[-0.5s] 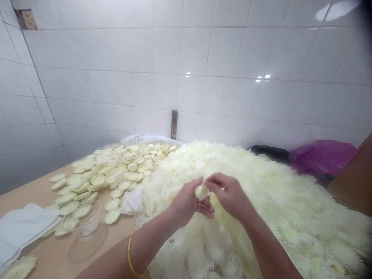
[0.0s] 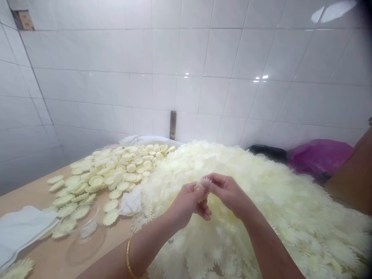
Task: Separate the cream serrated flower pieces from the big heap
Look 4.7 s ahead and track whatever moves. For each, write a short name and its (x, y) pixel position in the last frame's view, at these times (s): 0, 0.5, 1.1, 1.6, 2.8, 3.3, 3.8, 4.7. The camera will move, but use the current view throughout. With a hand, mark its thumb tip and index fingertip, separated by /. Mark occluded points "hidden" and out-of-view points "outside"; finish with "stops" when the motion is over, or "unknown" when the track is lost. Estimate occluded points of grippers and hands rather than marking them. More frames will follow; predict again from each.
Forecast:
small stack of cream serrated flower pieces: (199, 188) (196, 182) (196, 188) (193, 193) (198, 188) (196, 191) (196, 189) (193, 218)
thin cream serrated flower piece: (206, 184) (245, 166) hidden hidden hidden hidden hidden hidden
left hand: (211, 185)/(208, 194) (205, 179)/(202, 189) (203, 180)/(199, 191) (195, 172)/(201, 190) (210, 192)/(202, 199) (206, 185)/(205, 195) (204, 183)/(203, 189) (203, 212)/(202, 225)
right hand: (205, 179)/(207, 188) (238, 162)/(238, 177) (212, 179)/(211, 185) (198, 192)/(202, 192) (203, 181)/(207, 191) (202, 182)/(206, 189) (206, 175)/(211, 189) (205, 203)/(203, 211)

